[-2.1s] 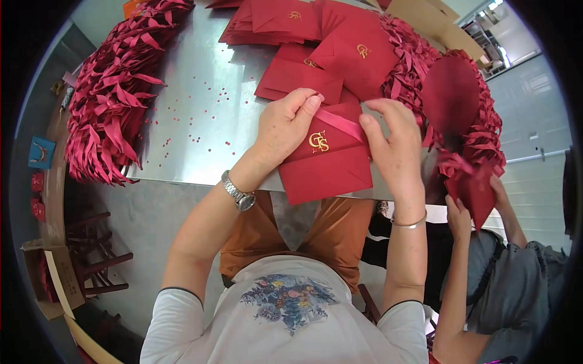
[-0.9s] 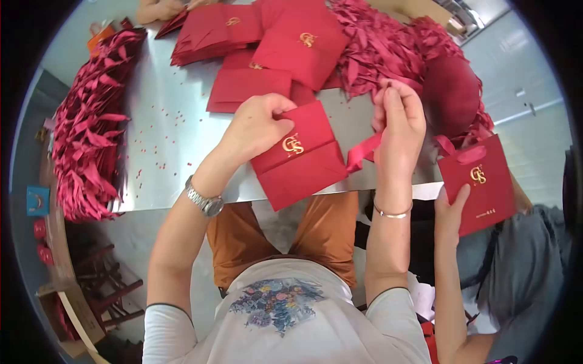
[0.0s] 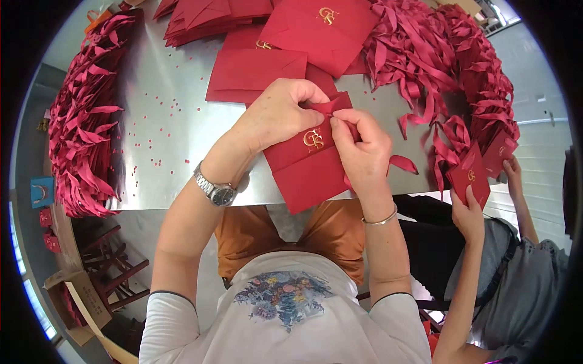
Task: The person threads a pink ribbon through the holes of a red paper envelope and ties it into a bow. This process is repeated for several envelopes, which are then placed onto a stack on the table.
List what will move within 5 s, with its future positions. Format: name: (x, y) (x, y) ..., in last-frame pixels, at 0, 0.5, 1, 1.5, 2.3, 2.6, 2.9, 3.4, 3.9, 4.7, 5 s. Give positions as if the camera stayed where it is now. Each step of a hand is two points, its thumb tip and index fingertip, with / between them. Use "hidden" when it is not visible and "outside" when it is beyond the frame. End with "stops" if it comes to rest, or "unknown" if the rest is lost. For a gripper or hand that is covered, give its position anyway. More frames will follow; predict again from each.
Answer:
red paper bag with gold logo: (312, 153) (311, 158) (312, 163) (306, 177) (313, 176) (317, 174) (305, 142) (307, 141) (302, 149) (288, 158) (286, 157)
pink satin ribbon: (392, 162) (390, 158) (399, 165) (405, 177) (342, 137) (340, 131) (363, 142) (365, 152) (357, 146) (302, 118) (308, 117)
left hand: (320, 117)/(326, 110) (314, 119)/(319, 107) (313, 120)/(326, 110) (321, 132)/(325, 130) (266, 138)/(266, 117) (279, 151)/(276, 143) (271, 113)/(269, 109) (269, 112)/(269, 105) (268, 119)/(270, 113) (265, 128)/(271, 119) (266, 127)/(273, 117)
right hand: (335, 118)/(340, 115) (332, 118)/(337, 117) (327, 123)/(337, 111) (328, 146)/(342, 131) (331, 141)/(342, 128) (339, 141)/(354, 112) (389, 182)/(391, 150) (419, 222)/(412, 207) (436, 212)/(434, 200) (278, 134)/(281, 140) (278, 129)/(284, 136)

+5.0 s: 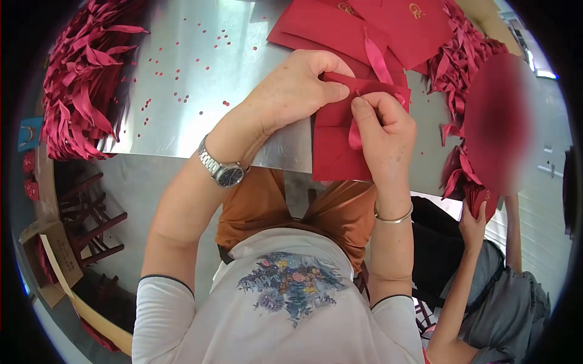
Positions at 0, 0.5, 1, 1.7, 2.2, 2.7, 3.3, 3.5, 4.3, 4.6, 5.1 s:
red paper bag with gold logo: (353, 130) (354, 133) (361, 133) (365, 131) (364, 131) (360, 131) (366, 136) (375, 128) (390, 131) (382, 126) (368, 116)
pink satin ribbon: (392, 98) (364, 138) (357, 135) (364, 136) (409, 105) (362, 143) (369, 138) (416, 93) (418, 104) (407, 123) (378, 101)
left hand: (342, 92)/(349, 84) (343, 90)/(349, 79) (344, 87)/(354, 80) (346, 88)/(353, 77) (341, 89)/(348, 81) (344, 92)/(349, 84) (350, 93)/(358, 83) (364, 80)/(366, 82) (350, 99)/(353, 98) (337, 91)/(341, 95) (285, 73)/(292, 69)
right hand: (356, 99)/(358, 107) (359, 93)/(358, 102) (362, 93)/(362, 101) (361, 93)/(365, 102) (356, 104)/(363, 107) (359, 101)/(360, 106) (366, 91)/(368, 95) (366, 98)/(371, 104) (365, 124)/(378, 120) (413, 135)/(429, 119) (381, 132)/(408, 109)

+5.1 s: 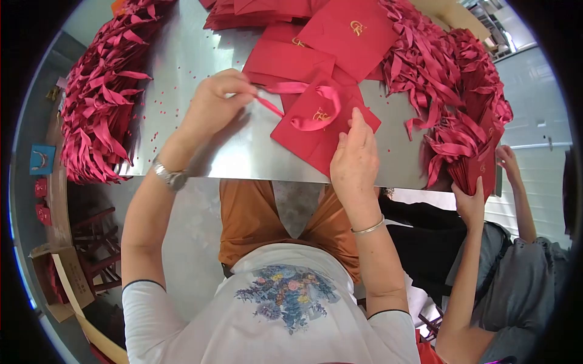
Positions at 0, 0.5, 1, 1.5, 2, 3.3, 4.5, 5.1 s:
red paper bag with gold logo: (325, 126) (324, 126) (323, 127) (314, 132) (315, 132) (329, 130) (276, 139) (311, 156)
pink satin ribbon: (330, 111) (306, 104) (311, 108) (312, 120) (296, 115) (298, 113) (205, 208) (233, 106)
pink satin ribbon: hidden hidden hidden hidden hidden hidden (414, 132) (400, 120)
left hand: (252, 103)/(258, 100) (250, 81)/(257, 68) (277, 89)/(275, 87) (270, 85)/(268, 84) (239, 72)/(237, 65) (265, 169)/(287, 142) (190, 136)/(202, 118) (292, 120)/(297, 97)
right hand: (340, 137)/(357, 111) (341, 137)/(355, 111) (329, 123)/(336, 124) (308, 127)/(309, 132) (312, 127)/(311, 123) (324, 135)/(323, 129) (412, 150)/(410, 144) (384, 152)/(383, 143)

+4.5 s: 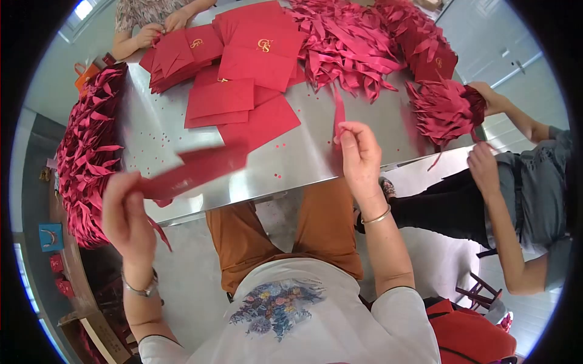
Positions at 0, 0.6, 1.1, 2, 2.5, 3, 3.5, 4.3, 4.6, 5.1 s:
red paper bag with gold logo: (196, 170) (246, 173) (235, 175) (249, 176) (249, 179) (243, 180) (245, 188) (249, 188) (271, 169) (263, 138)
pink satin ribbon: (159, 232) (175, 154) (200, 131) (204, 128) (207, 127) (202, 129) (198, 126) hidden hidden hidden
pink satin ribbon: (339, 114) (315, 110) (288, 125) (289, 116) (277, 119) (274, 117) (282, 122) (293, 138) (320, 122) (321, 118)
left hand: (138, 186)/(141, 172) (222, 149)/(219, 130) (189, 147)/(179, 132) (235, 148)/(237, 142) (232, 151)/(235, 139) (226, 150)/(233, 138) (232, 149)/(242, 144) (199, 172)/(196, 163) (227, 171)/(223, 163) (230, 118)/(229, 115)
right hand: (344, 132)/(340, 127) (311, 145)/(310, 138) (255, 157)/(255, 152) (252, 140)/(254, 139) (242, 142)/(249, 142) (237, 142)/(238, 131) (243, 157)/(247, 137) (252, 160)/(249, 147) (269, 143)/(269, 132) (336, 142)/(339, 118)

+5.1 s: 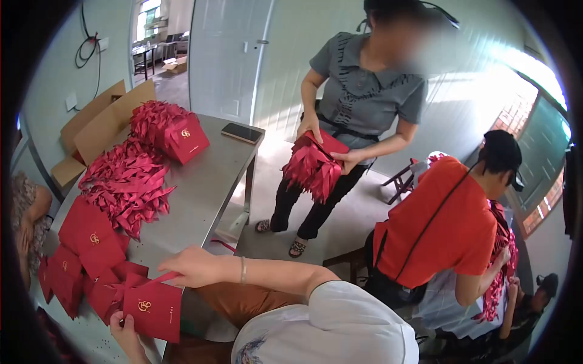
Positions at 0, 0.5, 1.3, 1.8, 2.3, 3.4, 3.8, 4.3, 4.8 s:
red paper bag with gold logo: (152, 309) (156, 316) (169, 324) (169, 328) (168, 330) (166, 313) (149, 316) stops
pink satin ribbon: (157, 280) (172, 312) (152, 312) (158, 308) (150, 307) (143, 311) (134, 316) (143, 320) (135, 315)
left hand: (127, 316)/(125, 315) (130, 319)/(127, 316) (148, 331)/(145, 327) (148, 332)/(147, 326) (149, 333)/(146, 327) (146, 338)/(145, 336) (141, 336)/(140, 333) (114, 341)/(113, 336) (109, 311)/(106, 300)
right hand: (176, 283)/(164, 270) (205, 308)/(196, 308) (167, 327)/(163, 324) (154, 327)/(155, 324) (152, 326)/(154, 322) (158, 337)/(153, 329) (172, 343)/(154, 339) (168, 306)/(154, 291) (168, 307)/(154, 291)

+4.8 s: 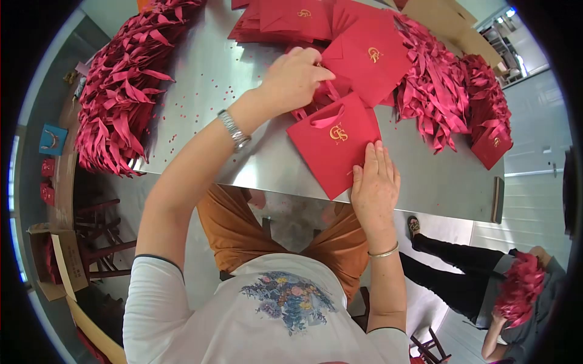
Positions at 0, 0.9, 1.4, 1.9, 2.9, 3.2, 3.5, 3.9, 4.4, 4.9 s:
red paper bag with gold logo: (338, 143) (331, 153) (330, 168) (328, 184) (332, 189) (323, 190) (322, 195) (342, 178) (488, 168) (486, 160)
pink satin ribbon: hidden hidden hidden (299, 118) (327, 119) (327, 120) (327, 123) hidden hidden hidden
pink satin ribbon: (326, 119) (314, 126) (306, 133) (316, 153) (358, 143) (353, 151) (352, 153) (338, 136) (502, 157) (497, 147)
left hand: (313, 80)/(329, 74) (311, 89)/(316, 86) (290, 83)/(298, 77) (303, 166)/(296, 151) (345, 157)/(346, 153) (345, 166)/(347, 157) (342, 176)/(345, 168) (337, 148)/(335, 136) (318, 170)/(333, 154) (321, 170)/(332, 159)

